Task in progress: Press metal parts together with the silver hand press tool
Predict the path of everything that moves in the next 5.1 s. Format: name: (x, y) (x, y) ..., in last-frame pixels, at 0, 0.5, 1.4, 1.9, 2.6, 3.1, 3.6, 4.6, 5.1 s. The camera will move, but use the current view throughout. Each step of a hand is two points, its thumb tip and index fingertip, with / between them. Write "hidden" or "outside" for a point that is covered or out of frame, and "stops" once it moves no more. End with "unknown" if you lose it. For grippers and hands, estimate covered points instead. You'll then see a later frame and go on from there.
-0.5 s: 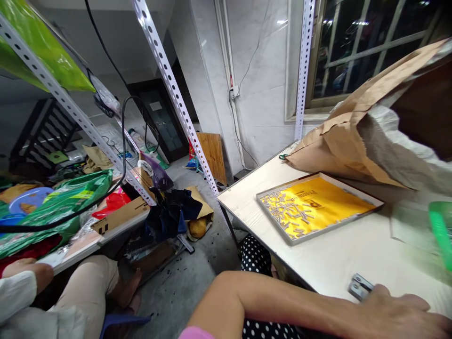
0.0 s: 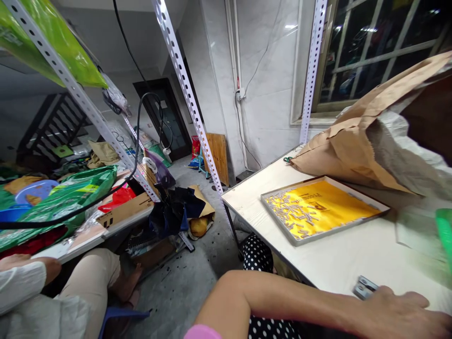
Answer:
silver hand press tool: hidden (416, 310) (420, 307) (414, 304) (420, 307) (431, 310) (433, 312) (433, 309) (407, 297)

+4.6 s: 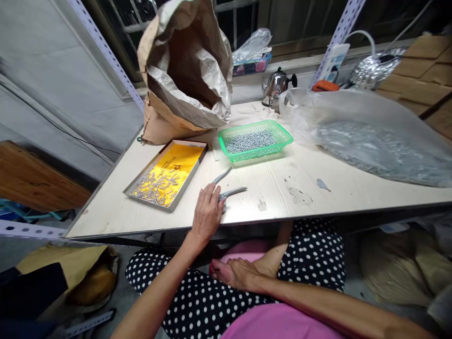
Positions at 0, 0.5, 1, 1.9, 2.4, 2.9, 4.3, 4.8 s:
left hand: (224, 200)/(223, 186) (196, 201)/(200, 199) (217, 217)/(210, 190) (228, 193)/(225, 186) (230, 196)/(227, 186) (215, 206)/(207, 215) (175, 179)/(177, 184) (216, 188)/(214, 192)
right hand: (220, 280)/(225, 269) (230, 262)/(216, 259) (241, 208)/(222, 177) (234, 191)/(232, 185) (234, 195)/(229, 186) (232, 200)/(229, 197) (235, 189)/(236, 191) (237, 191)/(240, 192)

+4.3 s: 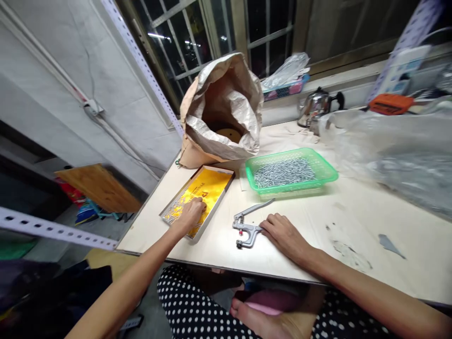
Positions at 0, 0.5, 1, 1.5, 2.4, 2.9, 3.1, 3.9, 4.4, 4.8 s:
silver hand press tool: (250, 227) (254, 229) (253, 233) (253, 233) (254, 234) (254, 235) (254, 235) (254, 238) stops
left hand: (202, 209)/(204, 214) (240, 228)/(239, 230) (231, 243)/(234, 245) (236, 241)/(236, 243) (243, 241)/(241, 249) (243, 244)/(239, 252) (241, 245)/(239, 253) (246, 247)/(241, 250) (243, 249)/(241, 253) (244, 251)/(240, 257)
right hand: (262, 229)/(263, 231) (264, 232)/(267, 234) (267, 235)/(269, 239) (268, 235)/(271, 240) (269, 234)/(272, 241) (269, 235)/(271, 241) (269, 234)/(271, 241) (271, 240)/(271, 246) stops

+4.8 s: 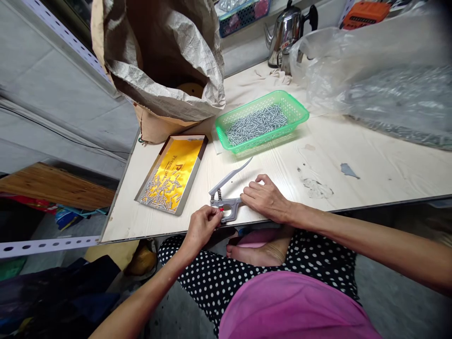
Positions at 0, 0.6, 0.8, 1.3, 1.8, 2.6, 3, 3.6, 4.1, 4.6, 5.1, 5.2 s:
silver hand press tool: (230, 200) (233, 202) (232, 201) (233, 201) (232, 201) (240, 198) (242, 200) (225, 198) (230, 187) (226, 204) (226, 197) (225, 197)
left hand: (223, 212)/(221, 218) (225, 214)/(223, 220) (225, 214)/(222, 219) (225, 214)/(223, 220) (224, 214)/(222, 220) (250, 199)/(243, 188) (248, 197)/(242, 194) (271, 225)/(261, 201) (272, 228)/(259, 206) (220, 200)/(218, 188) (174, 178)/(177, 182) (176, 176)/(179, 180)
right hand: (245, 194)/(248, 200) (246, 210)/(237, 182) (246, 209)/(236, 181) (245, 210)/(236, 176) (245, 205)/(244, 186) (251, 196)/(251, 186) (249, 193)/(251, 191) (241, 176)/(241, 176) (218, 214)/(222, 213) (204, 139)/(200, 138) (233, 206)/(232, 200) (234, 206)/(231, 199)

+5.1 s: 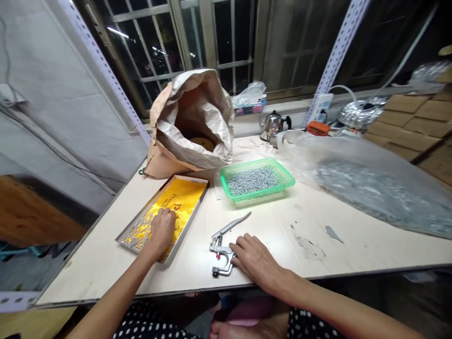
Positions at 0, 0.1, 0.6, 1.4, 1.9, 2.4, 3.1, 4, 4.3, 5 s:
left hand: (172, 218)/(173, 223) (177, 217)/(178, 221) (223, 255)/(216, 264) (230, 268)/(217, 279) (228, 272)/(218, 280) (221, 262)/(214, 274) (245, 248)/(240, 235) (249, 272)/(246, 249) (270, 287)/(258, 257) (278, 294)/(258, 263)
right hand: (233, 261)/(232, 253) (234, 260)/(231, 251) (243, 250)/(244, 253) (243, 262)/(237, 234) (245, 262)/(234, 225) (244, 256)/(242, 236) (243, 246)/(244, 234) (240, 234)/(239, 228) (217, 256)/(218, 257) (215, 269)/(219, 273)

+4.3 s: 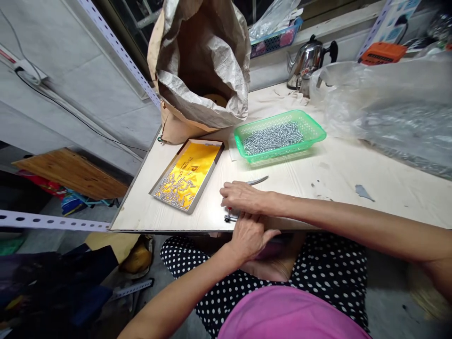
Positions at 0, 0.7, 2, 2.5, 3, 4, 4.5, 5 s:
silver hand press tool: (237, 207) (236, 198) (241, 202) (240, 204) (240, 199) (243, 201) (242, 204) (243, 206)
left hand: (279, 232)/(270, 210) (286, 238)/(270, 215) (222, 168)/(225, 166) (188, 176)/(189, 180) (214, 186)/(214, 187) (240, 212)/(229, 218) (240, 217)/(227, 222) (242, 220)/(230, 224)
right hand: (230, 207)/(232, 208) (229, 216)/(232, 219) (253, 186)/(243, 183) (253, 186)/(242, 183) (252, 207)/(250, 198) (253, 209)/(248, 190) (255, 182)/(254, 184) (253, 213)/(248, 187)

